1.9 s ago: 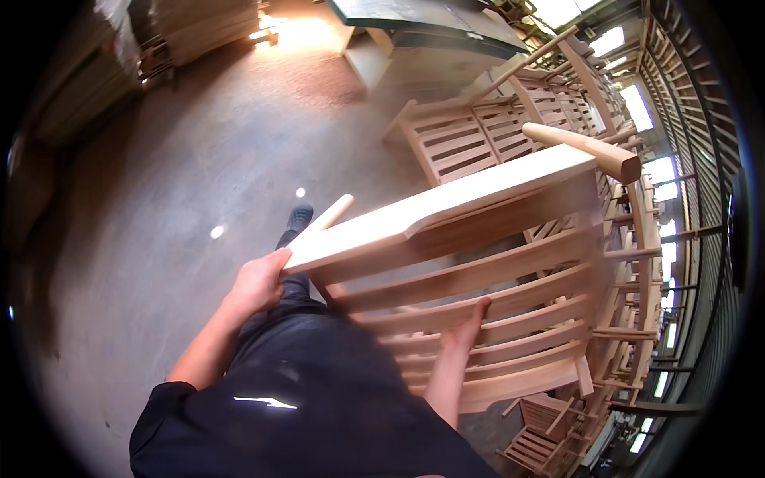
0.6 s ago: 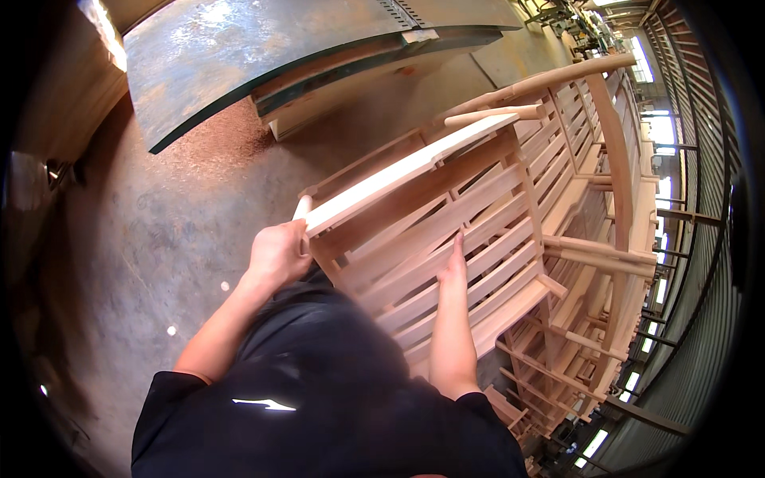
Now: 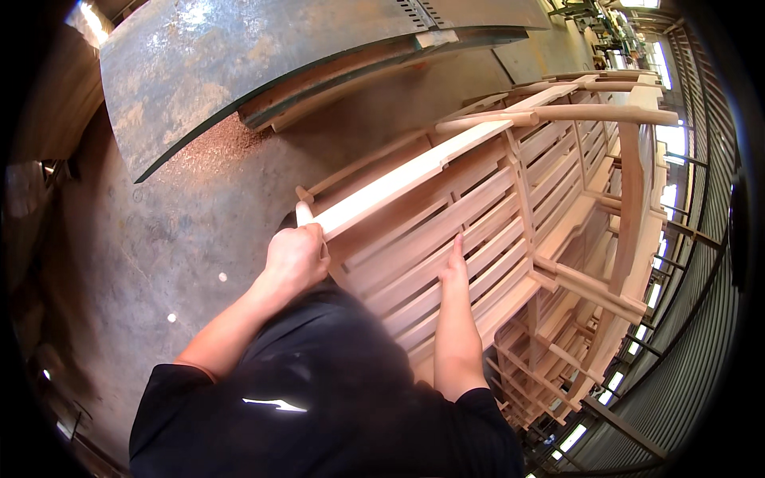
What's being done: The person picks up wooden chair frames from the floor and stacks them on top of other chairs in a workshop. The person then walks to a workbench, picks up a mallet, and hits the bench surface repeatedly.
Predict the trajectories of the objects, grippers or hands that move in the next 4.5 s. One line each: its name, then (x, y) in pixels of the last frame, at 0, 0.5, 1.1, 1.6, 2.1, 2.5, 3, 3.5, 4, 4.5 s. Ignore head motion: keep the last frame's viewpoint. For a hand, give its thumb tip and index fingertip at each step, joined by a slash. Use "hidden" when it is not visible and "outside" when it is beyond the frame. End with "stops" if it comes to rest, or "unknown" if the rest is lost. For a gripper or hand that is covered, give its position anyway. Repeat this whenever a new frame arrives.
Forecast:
slatted wooden chair frame: (430, 245) (432, 239) (429, 245) (434, 242) (430, 241) (419, 249) (429, 240) (414, 227) (413, 200) (393, 201)
left hand: (321, 244)/(312, 244) (332, 229)/(324, 231) (334, 236)/(327, 234) (336, 239)/(327, 233) (332, 241)/(325, 235) (335, 241)/(327, 235) (347, 236)/(335, 229) (341, 197)/(326, 193) (338, 174)/(320, 164) (333, 298)/(324, 292)
right hand: (460, 234)/(448, 245) (461, 228)/(448, 240) (450, 235)/(441, 251) (451, 235)/(439, 249) (449, 234)/(438, 251) (439, 240)/(439, 255) (440, 330)/(454, 328) (436, 375)/(440, 371) (435, 373)/(434, 364) (311, 395)/(305, 396)

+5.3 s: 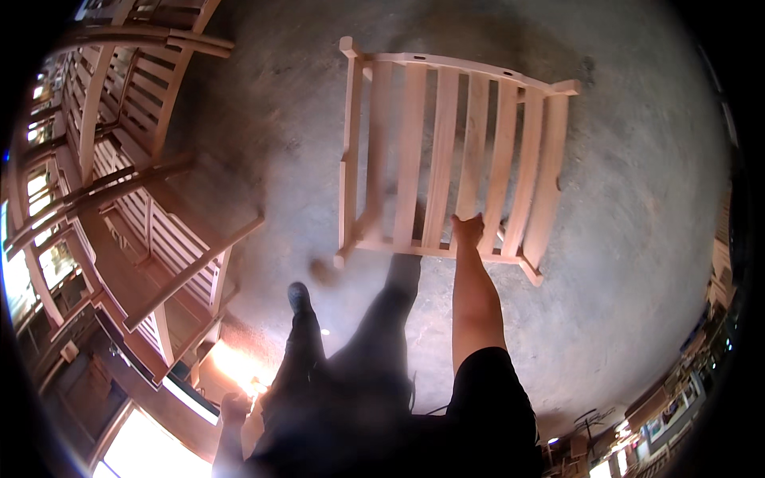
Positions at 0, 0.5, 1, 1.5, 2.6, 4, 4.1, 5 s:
slatted wooden chair frame: (452, 161) (445, 154) (434, 200) (423, 246) outside (158, 461) (157, 460) (155, 447)
left hand: (242, 394)/(240, 392) (286, 363)/(281, 355) (403, 226)/(385, 215) (399, 274)/(403, 270) outside (174, 470)/(171, 460) (172, 469)/(170, 459) (169, 459)/(164, 448)
right hand: (454, 216)/(476, 213) (452, 203)/(466, 199) (459, 227)/(467, 230) (459, 267)/(464, 268) outside outside/(153, 474) outside/(150, 473) (152, 474)/(145, 467)

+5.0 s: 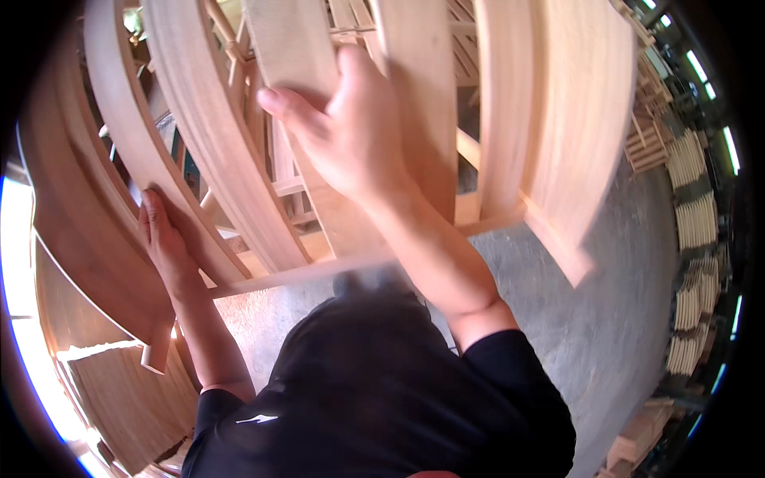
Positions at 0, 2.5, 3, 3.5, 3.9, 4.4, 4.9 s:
slatted wooden chair frame: (293, 131) (281, 55) (254, 78) (299, 65) (297, 73) (299, 78) (297, 70)
left hand: (146, 196)/(154, 180) (197, 76)/(200, 97) (178, 294)/(152, 292) (233, 225)/(224, 224) stops
right hand: (269, 96)/(327, 80) (286, 29)/(297, 22) (503, 207)/(522, 199) (444, 180)/(453, 168) (444, 178)/(448, 174) (443, 176)/(455, 174) (442, 175)/(458, 170)

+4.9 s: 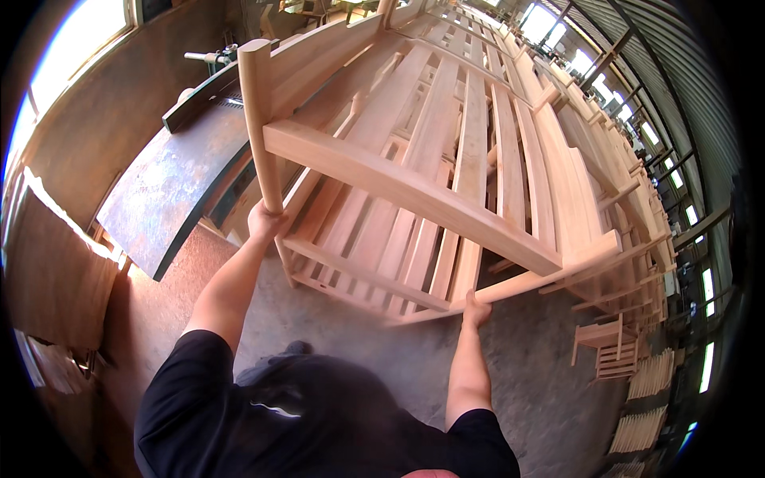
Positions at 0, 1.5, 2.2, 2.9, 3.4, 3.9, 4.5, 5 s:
slatted wooden chair frame: (424, 143) (423, 133) (364, 71) (364, 71) hidden hidden hidden hidden
left hand: (285, 214)/(278, 207) (276, 210)/(268, 202) (366, 352)/(359, 351) (509, 356)/(504, 354) (536, 358)/(533, 358) (576, 356)/(575, 356) (594, 354)/(590, 350) (611, 331)/(606, 326)
right hand: (470, 290)/(482, 293) (411, 351)/(433, 343) (389, 446)/(388, 449) (446, 450)/(445, 452) (542, 434)/(540, 434) (569, 428)/(566, 428) (606, 401)/(605, 401) (629, 362)/(629, 361)

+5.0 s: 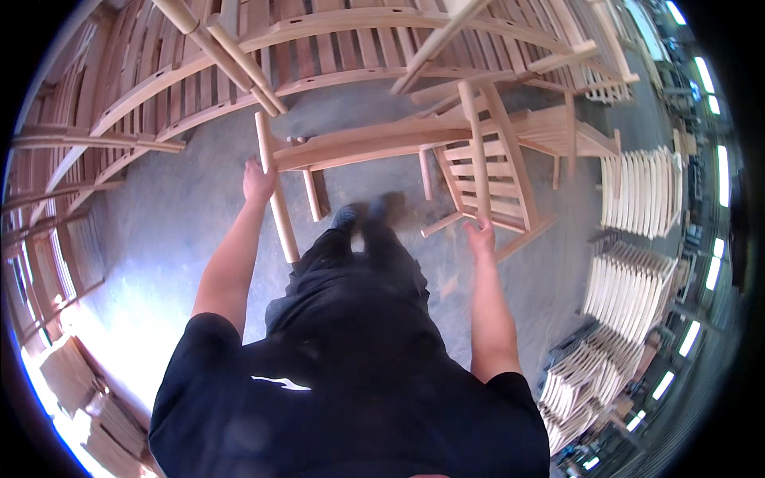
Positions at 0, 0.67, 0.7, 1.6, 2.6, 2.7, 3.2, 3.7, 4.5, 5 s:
slatted wooden chair frame with mortise slots: (371, 146) (362, 163) (362, 164) (352, 226) (352, 238) (352, 240) (351, 236) (358, 239) (366, 250) (352, 273)
left hand: (274, 165)/(251, 159) (260, 139)/(249, 142) (260, 142)/(249, 144) (249, 267)/(241, 262) (263, 302)/(253, 300) (265, 308)/(260, 309) (297, 278)/(291, 279) (306, 283)/(292, 282) (316, 254)/(301, 264) (306, 313)/(297, 319)
right hand: (465, 221)/(478, 212) (472, 95)/(469, 107) (472, 94)/(470, 106) (498, 235)/(480, 223) (488, 271)/(472, 276) (484, 273)/(468, 279) (479, 263)/(457, 273) (466, 252)/(453, 249) (454, 227)/(451, 237) (454, 276)/(446, 278)

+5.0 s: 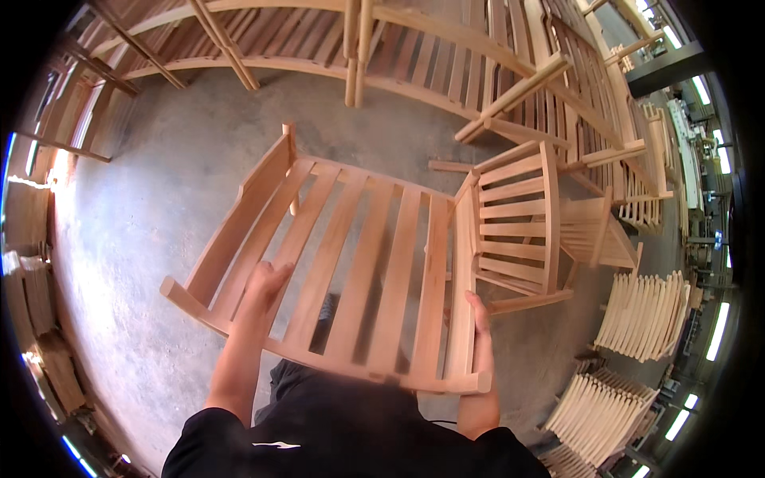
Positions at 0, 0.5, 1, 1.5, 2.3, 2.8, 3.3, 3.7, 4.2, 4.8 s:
slatted wooden chair frame with mortise slots: (353, 265) (398, 305) (677, 237) (687, 67) outside outside outside outside outside outside
left hand: (291, 263)/(276, 270) (268, 282)/(255, 280) (695, 127)/(539, 23) unknown
right hand: (470, 292)/(458, 295) (589, 407)/(580, 370) (677, 372)/(682, 334) (721, 246)/(714, 199) (685, 65)/(662, 41) (670, 37)/(647, 21) (670, 32)/(649, 18) (661, 27)/(640, 15) (675, 44)/(655, 27) (660, 25)/(656, 26)

